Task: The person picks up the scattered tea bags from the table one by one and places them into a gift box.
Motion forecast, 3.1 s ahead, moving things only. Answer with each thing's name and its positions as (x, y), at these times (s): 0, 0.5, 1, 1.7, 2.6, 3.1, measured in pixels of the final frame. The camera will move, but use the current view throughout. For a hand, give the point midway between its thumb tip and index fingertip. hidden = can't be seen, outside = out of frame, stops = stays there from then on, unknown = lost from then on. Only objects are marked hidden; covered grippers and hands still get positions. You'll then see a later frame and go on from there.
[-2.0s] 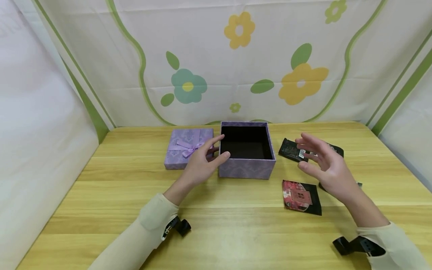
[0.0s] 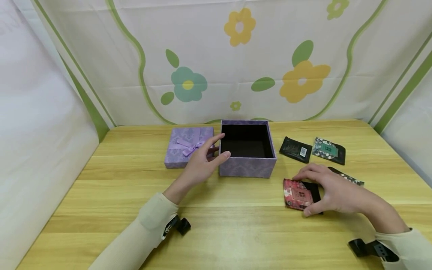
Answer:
red and black tea bag: (302, 196) (301, 194) (301, 195) (300, 192) (302, 161) (295, 146)
right hand: (299, 196) (297, 196) (299, 197) (298, 195) (303, 163) (293, 146)

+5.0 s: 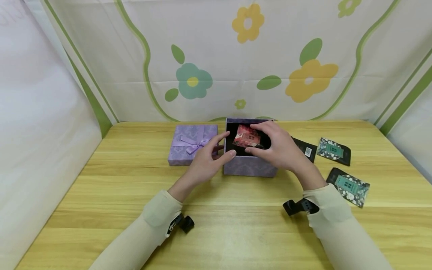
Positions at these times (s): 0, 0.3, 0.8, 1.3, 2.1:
red and black tea bag: (252, 138) (251, 140) (248, 144) (248, 147) (251, 151)
right hand: (249, 138) (248, 140) (245, 144) (245, 145) (273, 125)

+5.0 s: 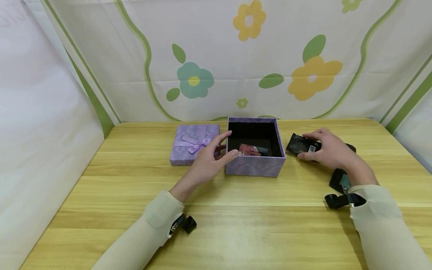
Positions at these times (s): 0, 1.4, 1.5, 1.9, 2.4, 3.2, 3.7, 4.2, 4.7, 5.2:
black tea bag with barcode: (304, 146) (306, 130) (305, 129) (300, 125) (286, 128) (262, 136) (257, 138) (254, 141) (251, 144) (253, 150)
right hand: (302, 145) (304, 130) (304, 128) (299, 125) (286, 128) (262, 136) (256, 138) (253, 141) (250, 142) (250, 143)

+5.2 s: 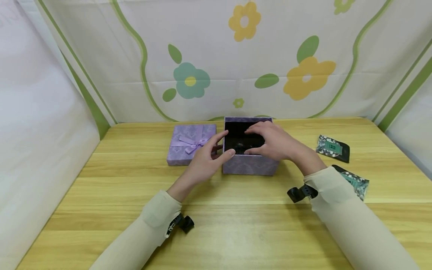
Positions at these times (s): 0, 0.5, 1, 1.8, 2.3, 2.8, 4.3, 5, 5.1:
right hand: (246, 142) (261, 133) (310, 127) (341, 128) (337, 137) (335, 146) (335, 151) (334, 146) (333, 144)

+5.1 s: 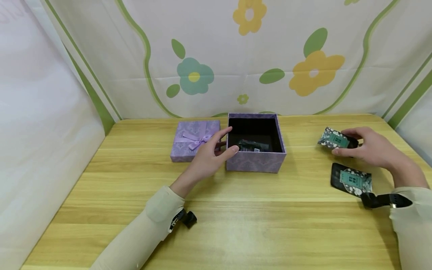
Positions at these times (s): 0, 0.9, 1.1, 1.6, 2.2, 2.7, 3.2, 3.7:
green floral tea bag: (338, 140) (316, 127) (312, 126) (298, 125) (275, 128) (261, 132) (255, 136) (253, 138)
right hand: (340, 142) (316, 127) (313, 126) (299, 124) (276, 128) (262, 131) (254, 134) (252, 137)

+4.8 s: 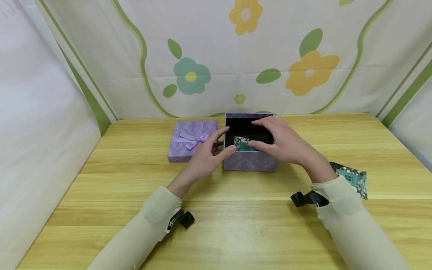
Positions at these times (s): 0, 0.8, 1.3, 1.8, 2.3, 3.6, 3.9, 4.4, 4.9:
green floral tea bag: (350, 179) (350, 179) (350, 179) (350, 179) (347, 180) (338, 164) (336, 158) (325, 152) (308, 139)
right hand: (252, 133) (309, 140) (336, 156) (345, 173) (344, 178) (336, 164) (334, 158) (324, 152) (307, 139)

